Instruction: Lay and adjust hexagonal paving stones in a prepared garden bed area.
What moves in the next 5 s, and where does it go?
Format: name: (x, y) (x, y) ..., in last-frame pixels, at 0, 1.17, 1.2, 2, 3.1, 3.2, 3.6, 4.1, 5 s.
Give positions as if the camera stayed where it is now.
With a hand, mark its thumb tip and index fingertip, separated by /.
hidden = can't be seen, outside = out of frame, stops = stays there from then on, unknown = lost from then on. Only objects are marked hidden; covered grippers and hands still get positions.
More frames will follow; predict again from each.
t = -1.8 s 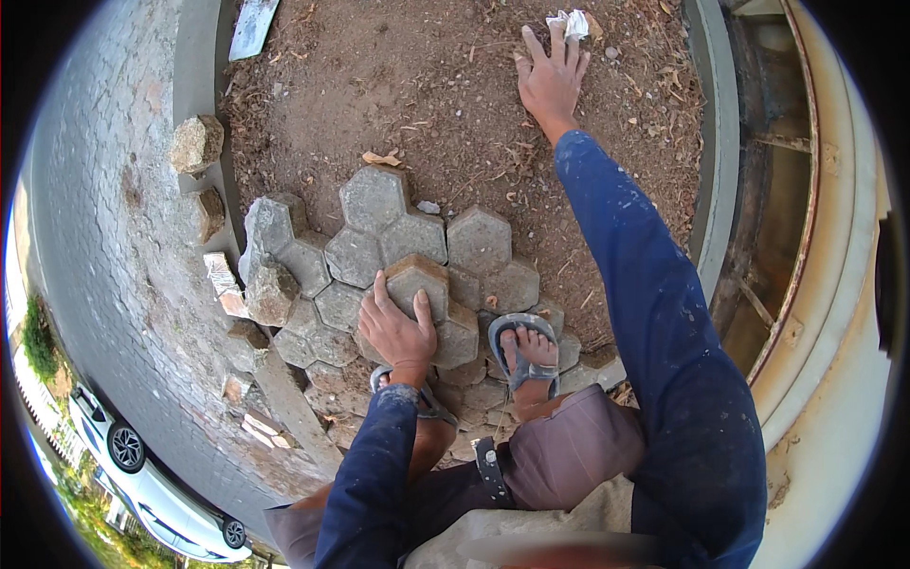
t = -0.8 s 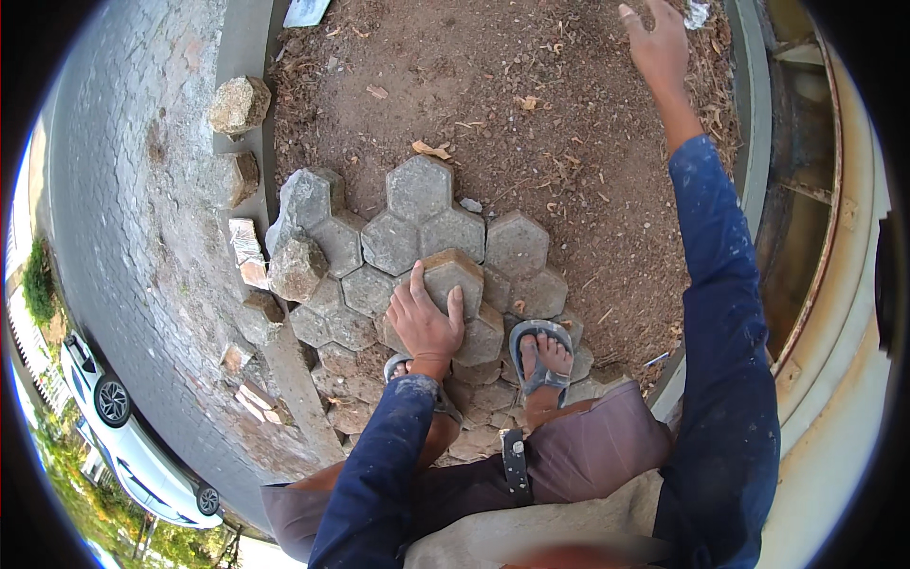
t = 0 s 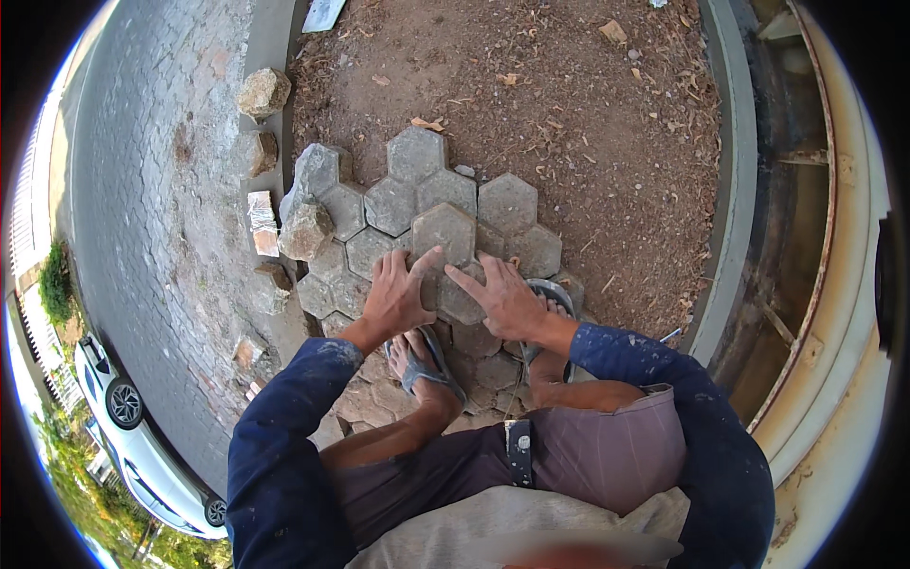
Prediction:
gray triple-hexagon paving stone: (441, 263) (509, 89) (505, 86) (508, 83) (501, 117) (502, 121) (505, 131) stops
left hand: (434, 316)/(431, 245) (497, 125)/(497, 56) (496, 122)/(495, 54) (486, 123)/(489, 55) (495, 168)/(491, 94) (495, 172)/(490, 99) (495, 178)/(489, 115) (494, 186)/(488, 122) (308, 297)/(281, 255)
right hand: (489, 301)/(450, 264) (550, 135)/(528, 78) (543, 131)/(524, 86) (478, 176)/(467, 171) (526, 178)/(533, 97) (529, 182)/(535, 101) (537, 190)/(535, 112) (534, 189)/(533, 114) (565, 157)/(596, 131)

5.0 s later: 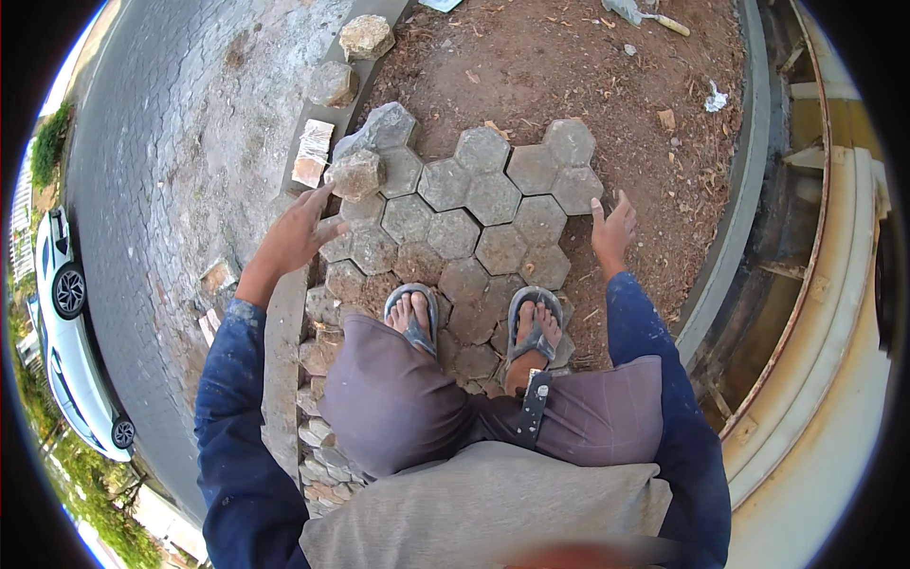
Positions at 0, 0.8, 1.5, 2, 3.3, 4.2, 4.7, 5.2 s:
gray triple-hexagon paving stone: (560, 165) (560, 165) (560, 165) (560, 165) (560, 165) (560, 165) (556, 164) (586, 171)
dark gray triple-hexagon paving stone: hidden (361, 436) (352, 367) (346, 275) (441, 104) (441, 109) (456, 252) (461, 251)
left hand: (348, 232)/(333, 185) (366, 454)/(345, 422) (370, 443)/(335, 421) (362, 283)/(306, 239) (459, 118)/(478, 62) (459, 138)/(489, 83) (465, 295)/(510, 257) (478, 285)/(526, 248)
right hand: (593, 201)/(624, 189) (583, 158)/(603, 160) (585, 215)/(607, 191) (528, 198)/(544, 168) (595, 259)/(606, 238) (574, 201)/(601, 167) (539, 141)/(594, 126) (587, 144)/(636, 126)

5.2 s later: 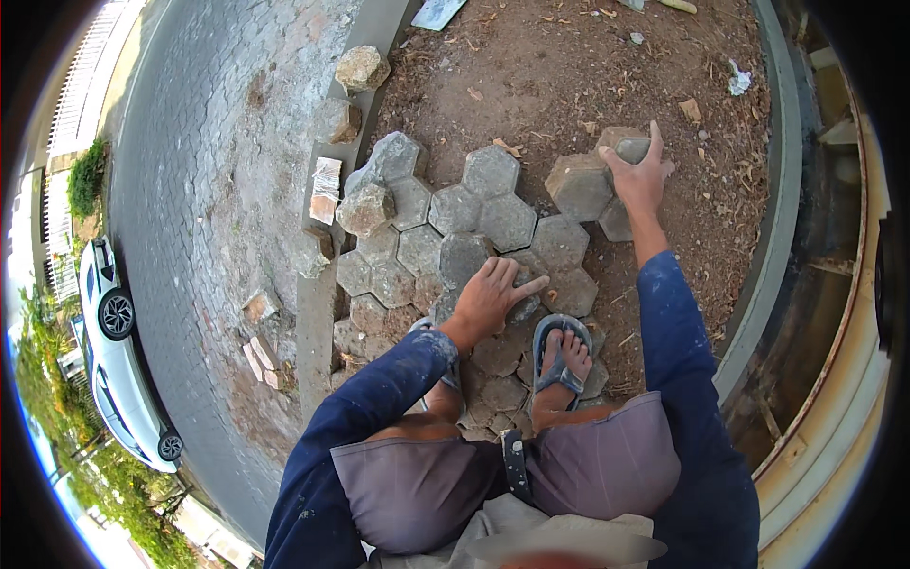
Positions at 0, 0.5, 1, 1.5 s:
gray triple-hexagon paving stone: (603, 182) (663, 253) (666, 246) (666, 246)
dark gray triple-hexagon paving stone: (479, 280) (460, 280) (481, 285) (479, 286)
left hand: (500, 314)/(547, 274) (467, 326)/(510, 287) (486, 341)/(530, 299) (447, 336)/(515, 316)
right hand: (604, 151)/(655, 123) (644, 227)/(671, 179) (486, 197)/(482, 147) (458, 172)/(494, 145)

